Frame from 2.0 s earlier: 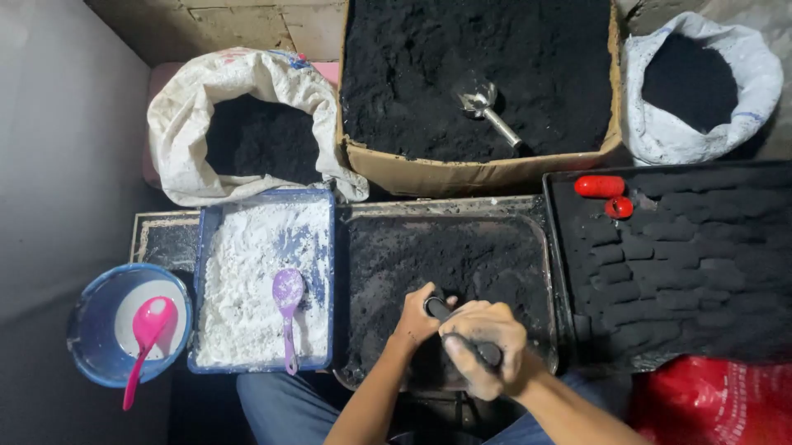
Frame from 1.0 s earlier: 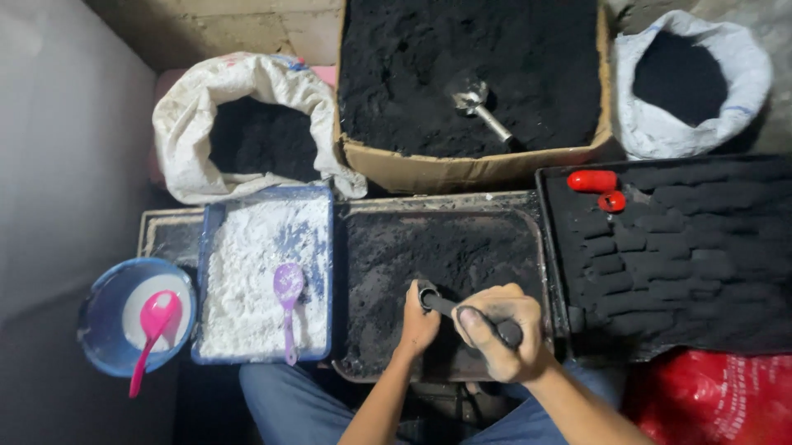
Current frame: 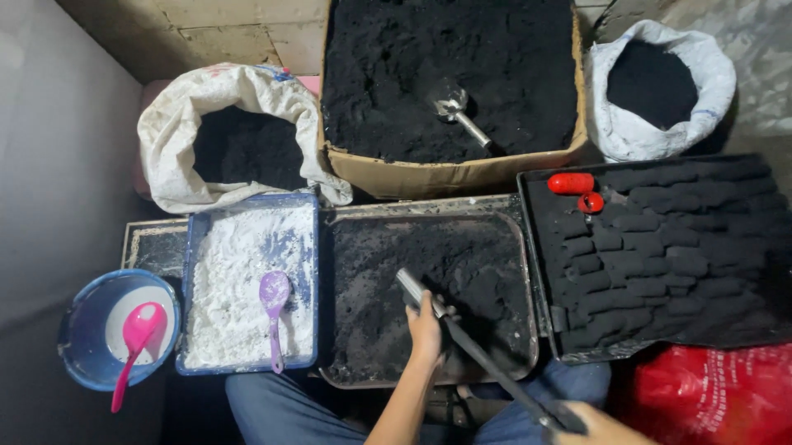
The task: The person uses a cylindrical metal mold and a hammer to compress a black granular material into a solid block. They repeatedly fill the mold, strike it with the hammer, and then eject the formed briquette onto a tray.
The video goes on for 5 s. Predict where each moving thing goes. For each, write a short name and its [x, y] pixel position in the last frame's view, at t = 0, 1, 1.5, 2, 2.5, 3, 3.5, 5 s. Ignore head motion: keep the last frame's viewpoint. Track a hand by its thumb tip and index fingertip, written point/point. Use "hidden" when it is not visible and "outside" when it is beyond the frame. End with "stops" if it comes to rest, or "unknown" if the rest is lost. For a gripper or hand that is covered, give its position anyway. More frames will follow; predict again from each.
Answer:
cylindrical metal tube mold: [418, 293] [402, 292] [403, 295] [401, 294] [400, 294] [400, 295] [401, 297] [357, 301]
long dark tamping rod: [495, 371] [460, 376] [458, 373] [453, 366] [449, 365] [447, 365] [446, 366] [504, 373]
left hand: [424, 292]/[423, 297] [404, 294]/[409, 295] [408, 296]/[411, 297] [408, 296]/[409, 296] [408, 296]/[409, 296] [408, 298]/[408, 297] [409, 300]/[410, 301] [364, 303]/[345, 307]
right hand: [546, 433]/[539, 425] [482, 408]/[477, 412] [478, 401]/[486, 401] [470, 384]/[475, 387] [465, 383]/[467, 385] [461, 385]/[464, 385] [460, 385]/[456, 393] [548, 407]/[556, 402]

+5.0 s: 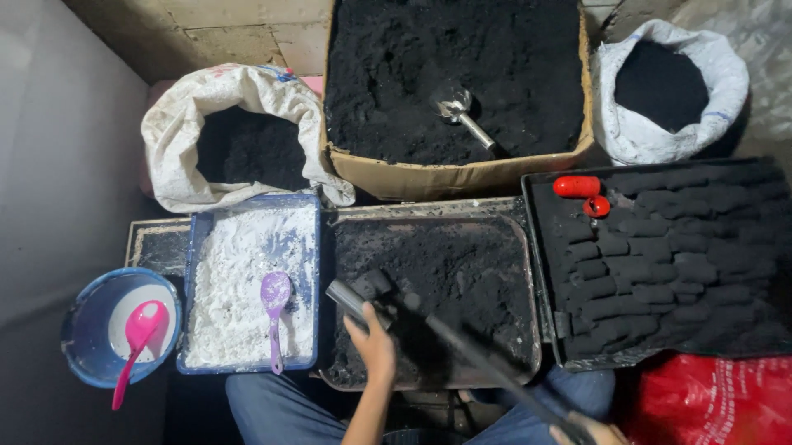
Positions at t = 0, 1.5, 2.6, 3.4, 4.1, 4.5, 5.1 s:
cylindrical metal tube mold: [356, 304] [375, 331] stops
long dark tamping rod: [505, 379] [438, 234] [446, 234] stops
black cylindrical briquette: [375, 283] [378, 281] [456, 299] [462, 298] [503, 296] [623, 317] [676, 343]
left hand: [364, 306]/[346, 310] [387, 296]/[366, 256] [455, 317]/[447, 254] [457, 313]/[448, 261] [453, 312]/[447, 266] [440, 310]/[434, 280] [463, 323]/[445, 285]
right hand: [550, 416]/[558, 410] [470, 253]/[484, 225] [456, 324]/[455, 283] [456, 318]/[455, 278] [485, 305]/[504, 267] [601, 312]/[641, 291] [650, 334]/[697, 325]

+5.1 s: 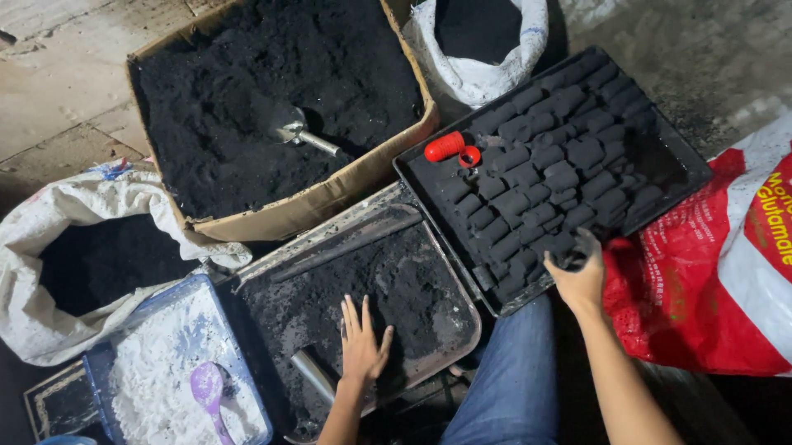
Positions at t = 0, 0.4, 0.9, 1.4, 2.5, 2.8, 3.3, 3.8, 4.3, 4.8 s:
cylindrical metal tube mold: [316, 376] [316, 376] [316, 376] [316, 376] [307, 371] [298, 373] [265, 397] [273, 397] [283, 397] [302, 383]
black cylindrical briquette: [568, 253] [551, 243] [547, 254] hidden hidden hidden hidden hidden hidden hidden
left hand: [391, 325]/[364, 297] [390, 325]/[364, 297] [378, 324]/[356, 298] [334, 321]/[312, 309] [319, 365]/[290, 360] [311, 366]/[281, 360] [281, 385]/[244, 384] [291, 386]/[256, 383] [299, 390]/[265, 383] [316, 378]/[283, 370]
right hand: [547, 256]/[578, 230] [533, 251]/[563, 220] [531, 258]/[567, 226] [378, 324]/[402, 268] [340, 329]/[328, 303] [381, 330]/[369, 305] [333, 347]/[276, 342] [319, 366]/[304, 333] [320, 334]/[316, 294] [362, 297]/[386, 249]

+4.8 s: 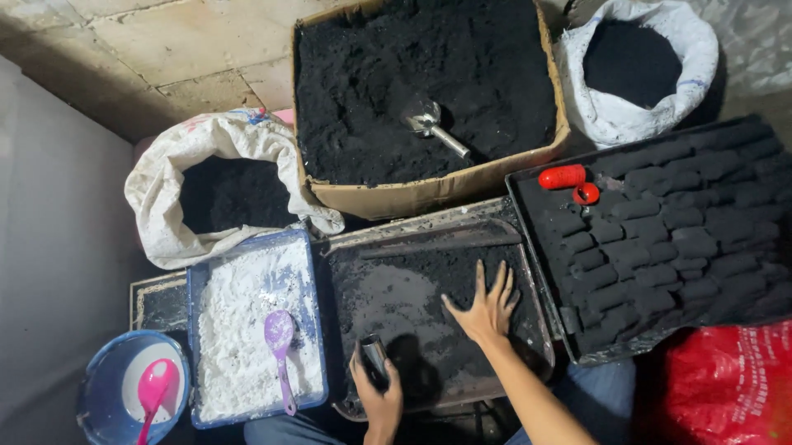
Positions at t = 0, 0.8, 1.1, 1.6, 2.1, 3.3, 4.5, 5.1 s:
cylindrical metal tube mold: [375, 361] [359, 339] [393, 321] [404, 312] [407, 313] [406, 319] [412, 316] [417, 313]
left hand: [387, 361]/[356, 342] [373, 337]/[362, 320] [413, 329]/[397, 303] [423, 303]/[415, 306] [422, 299]/[415, 310] [418, 326]/[405, 304] [420, 316]/[426, 307] [424, 314]/[429, 310]
right hand: [444, 299]/[481, 260] [481, 288]/[490, 269] [474, 292]/[480, 283] [479, 285]/[487, 287] [451, 315]/[474, 270] [484, 269]/[492, 275] [429, 269]/[421, 292] [409, 283]/[400, 304]

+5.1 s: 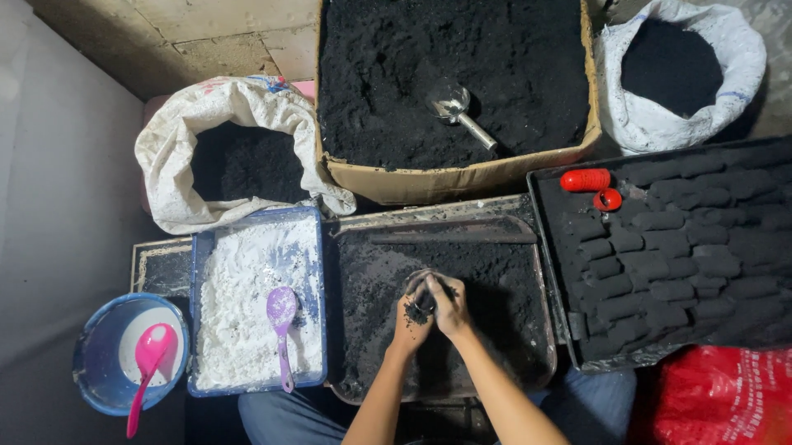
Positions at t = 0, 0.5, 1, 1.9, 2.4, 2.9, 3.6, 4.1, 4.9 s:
left hand: [430, 305]/[436, 301] [442, 300]/[434, 298] [409, 335]/[398, 278] [440, 296]/[430, 288] [435, 305]/[428, 292] [434, 305]/[430, 290] [438, 300]/[430, 294] [438, 299]/[430, 291] [432, 308]/[422, 285]
right hand: [422, 273]/[411, 292] [446, 297]/[458, 265] [460, 322]/[476, 275] [452, 299]/[453, 277] [454, 258]/[448, 282] [442, 289]/[443, 270] [456, 286]/[467, 286] [442, 258]/[443, 293] [423, 323]/[431, 280]

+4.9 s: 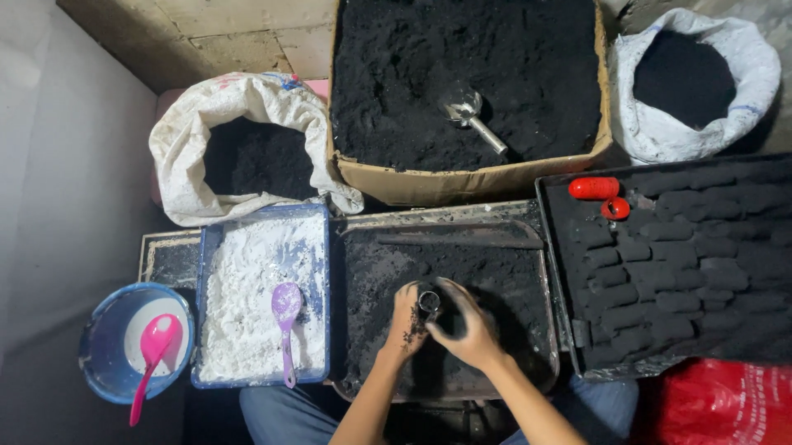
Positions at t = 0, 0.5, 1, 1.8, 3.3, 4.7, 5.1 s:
long dark tamping rod: [459, 241] [459, 241] [458, 239] [444, 213] [453, 301] [446, 285] [443, 289]
left hand: [438, 309]/[428, 287] [446, 325]/[424, 271] [447, 291]/[436, 297] [444, 288]/[432, 296] [439, 297]/[422, 300] [454, 306]/[460, 293] [448, 308]/[458, 298]
right hand: [429, 324]/[438, 281] [466, 278]/[471, 254] [469, 246]/[473, 231] [434, 225]/[436, 207] [421, 298]/[440, 314] [421, 301]/[433, 307] [413, 298]/[423, 314]

